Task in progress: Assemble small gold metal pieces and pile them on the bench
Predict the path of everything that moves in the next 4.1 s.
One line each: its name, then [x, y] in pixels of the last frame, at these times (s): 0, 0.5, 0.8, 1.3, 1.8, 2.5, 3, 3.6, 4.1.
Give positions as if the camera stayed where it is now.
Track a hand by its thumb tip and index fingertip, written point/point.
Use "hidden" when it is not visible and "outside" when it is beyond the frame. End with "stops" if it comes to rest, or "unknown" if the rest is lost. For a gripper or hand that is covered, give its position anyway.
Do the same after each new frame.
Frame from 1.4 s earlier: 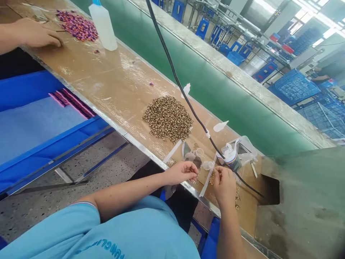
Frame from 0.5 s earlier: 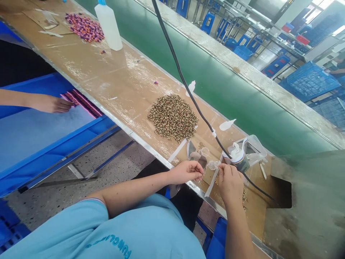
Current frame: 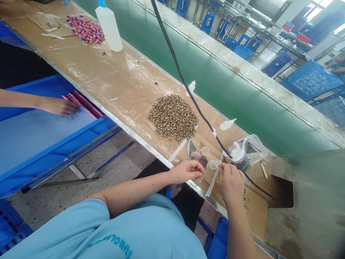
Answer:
thin metal pin: [216, 165] [216, 166] [216, 166] [212, 169] [206, 172] [204, 173] [202, 171] [201, 175] [202, 176]
right hand: [220, 166]/[219, 168] [220, 166]/[220, 168] [219, 166]/[218, 167] [216, 173]/[214, 174] [207, 173]/[204, 175] [206, 173]/[203, 176] [204, 181]/[202, 171] [205, 181]/[204, 177] [205, 183]/[203, 180]

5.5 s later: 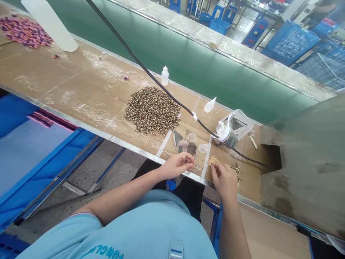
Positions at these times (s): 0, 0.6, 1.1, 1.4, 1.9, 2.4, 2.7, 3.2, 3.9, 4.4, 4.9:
thin metal pin: [195, 165] [193, 162] [193, 164] [193, 164] [194, 164] [196, 165] [196, 164] [197, 166] [210, 159] [205, 149] [204, 147]
left hand: [194, 167]/[193, 164] [195, 164]/[194, 165] [195, 166]/[193, 166] [195, 166]/[193, 165] [191, 166]/[194, 167] [192, 165]/[196, 166] [191, 165]/[193, 165] [152, 134]/[154, 136] stops
right hand: [213, 166]/[212, 168] [195, 165]/[194, 165] [197, 167]/[194, 165] [197, 168]/[194, 165] [196, 167]/[194, 167] [197, 167]/[195, 167] [199, 167]/[198, 166] [203, 164]/[202, 164] [210, 160]/[208, 161] [207, 148]/[207, 151] [207, 148]/[206, 151]

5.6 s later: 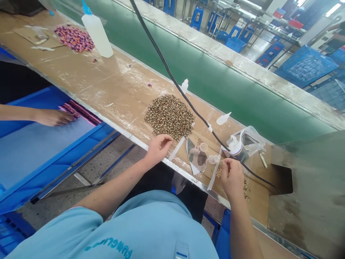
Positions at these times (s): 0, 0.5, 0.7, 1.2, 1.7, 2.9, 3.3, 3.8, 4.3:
thin metal pin: [220, 160] [208, 172] [207, 171] [206, 172] [205, 173] [202, 176] [204, 177] [208, 178] [208, 178]
small gold metal cap: [171, 141] [206, 170] [205, 170] [205, 171] [204, 171] [204, 177] [206, 178] [238, 184] hidden
left hand: [172, 143]/[173, 142] [206, 171]/[202, 168] [206, 171]/[202, 168] [206, 172]/[202, 169] [206, 173]/[201, 170] [206, 178]/[201, 175] stops
right hand: [224, 162]/[222, 165] [210, 173]/[208, 175] [210, 173]/[207, 174] [208, 173]/[206, 176] [206, 174]/[204, 175] [205, 181]/[204, 178] [207, 181]/[206, 179] [238, 187]/[237, 186] [222, 181]/[221, 182]

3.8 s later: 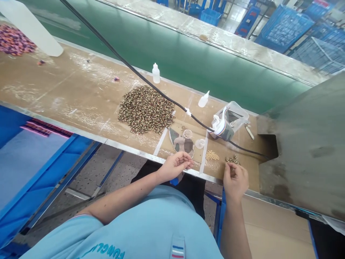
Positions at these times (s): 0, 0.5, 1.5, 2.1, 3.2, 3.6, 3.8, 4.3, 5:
left hand: [193, 163]/[190, 161] [193, 164]/[190, 162] [193, 164]/[191, 163] [193, 160]/[191, 163] [190, 161]/[193, 165] [191, 163]/[194, 165] [183, 159]/[186, 159] [145, 134]/[149, 134] [150, 133]/[151, 136]
right hand: [227, 164]/[227, 163] [212, 162]/[211, 163] [210, 160]/[209, 162] [194, 162]/[192, 163] [195, 162]/[194, 163] [195, 162]/[195, 163] [196, 163]/[198, 161] [197, 161]/[199, 160] [202, 156]/[202, 160]

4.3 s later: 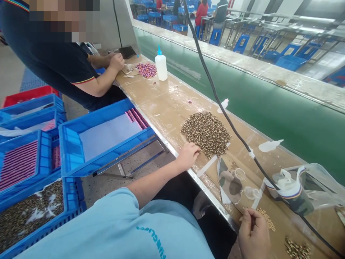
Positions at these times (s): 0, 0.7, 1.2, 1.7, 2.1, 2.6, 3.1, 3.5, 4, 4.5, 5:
thin metal pin: [238, 209] [246, 209] [256, 206] [257, 195] [254, 192] [260, 195] hidden hidden hidden hidden hidden
small gold metal cap: hidden hidden [235, 197] [234, 195] [234, 194] [234, 194] [241, 202] [249, 215] [254, 222] [257, 224] [256, 225]
left hand: [197, 153]/[200, 154] [202, 153]/[201, 157] [239, 200]/[235, 197] [237, 197]/[234, 195] [235, 197]/[234, 195] [236, 198]/[234, 195] [247, 210]/[236, 196] [254, 227]/[242, 205] [257, 231]/[248, 213] [260, 235]/[251, 215] [259, 236]/[252, 217]
right hand: [245, 213]/[244, 212] [255, 211]/[251, 214] [265, 211]/[261, 213] [262, 197]/[258, 200] [260, 197]/[257, 200] [266, 198]/[263, 200] [279, 226]/[273, 223] [276, 234]/[273, 233] [275, 236]/[271, 234] [274, 236]/[270, 234] [268, 232]/[265, 232]

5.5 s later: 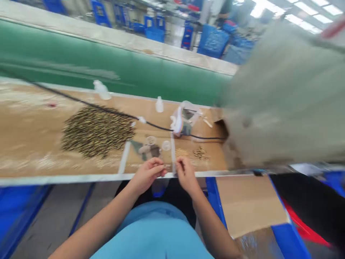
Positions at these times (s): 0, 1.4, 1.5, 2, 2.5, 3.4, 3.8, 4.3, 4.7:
small gold metal cap: [165, 166] [161, 167] [162, 167] [164, 167] [165, 168] [167, 173] [194, 157] hidden hidden
right hand: [177, 164]/[174, 165] [166, 167]/[167, 170] [166, 167]/[167, 170] [172, 170]/[167, 166] [171, 172]/[168, 166] [170, 173]/[169, 172] [195, 158]/[196, 157] [180, 158]/[181, 159] [181, 158]/[181, 159]

